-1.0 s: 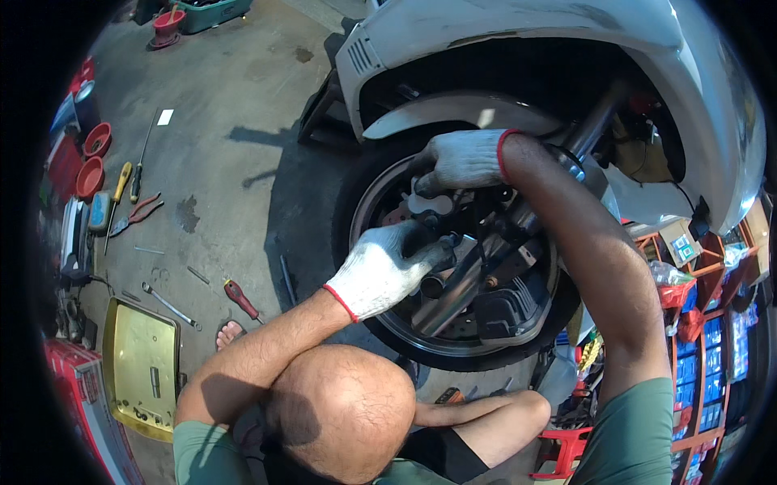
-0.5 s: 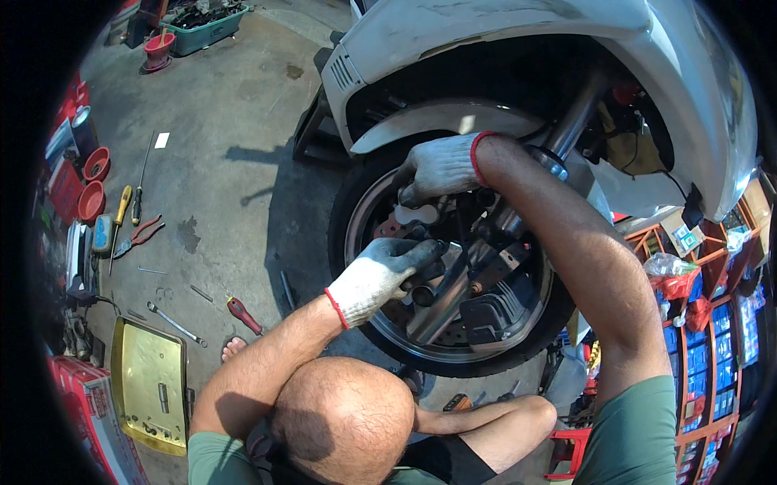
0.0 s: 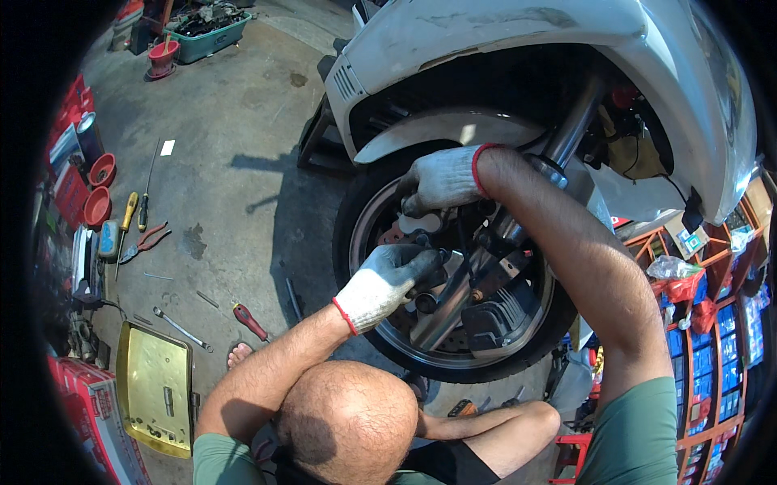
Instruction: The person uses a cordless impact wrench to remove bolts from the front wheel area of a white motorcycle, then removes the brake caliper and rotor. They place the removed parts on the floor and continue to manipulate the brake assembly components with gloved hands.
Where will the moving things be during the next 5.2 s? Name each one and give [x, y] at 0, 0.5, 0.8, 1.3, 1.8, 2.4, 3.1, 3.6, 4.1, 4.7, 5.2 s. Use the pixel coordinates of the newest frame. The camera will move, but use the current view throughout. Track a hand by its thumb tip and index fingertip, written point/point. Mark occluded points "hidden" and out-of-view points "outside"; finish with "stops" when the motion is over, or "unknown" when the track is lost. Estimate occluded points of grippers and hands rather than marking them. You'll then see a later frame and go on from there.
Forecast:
silver brake caliper: [421, 223] [419, 222] [419, 223] [410, 216] [410, 216] [421, 206] [433, 209] stops
left hand: [434, 258]/[438, 267] [437, 252]/[440, 258] [416, 230]/[426, 245] [337, 139]/[383, 145] [366, 136]/[398, 137] [440, 228]/[417, 194] [447, 227]/[426, 193] [447, 228]/[427, 192] stops
right hand: [412, 209]/[407, 194] [410, 208]/[405, 192] [411, 212]/[408, 195] [386, 184]/[385, 172] [386, 152]/[374, 121] [461, 150]/[453, 135] [506, 201]/[491, 178] [498, 216]/[480, 197] [494, 215]/[482, 196] [492, 212]/[486, 195] [495, 212]/[487, 191]

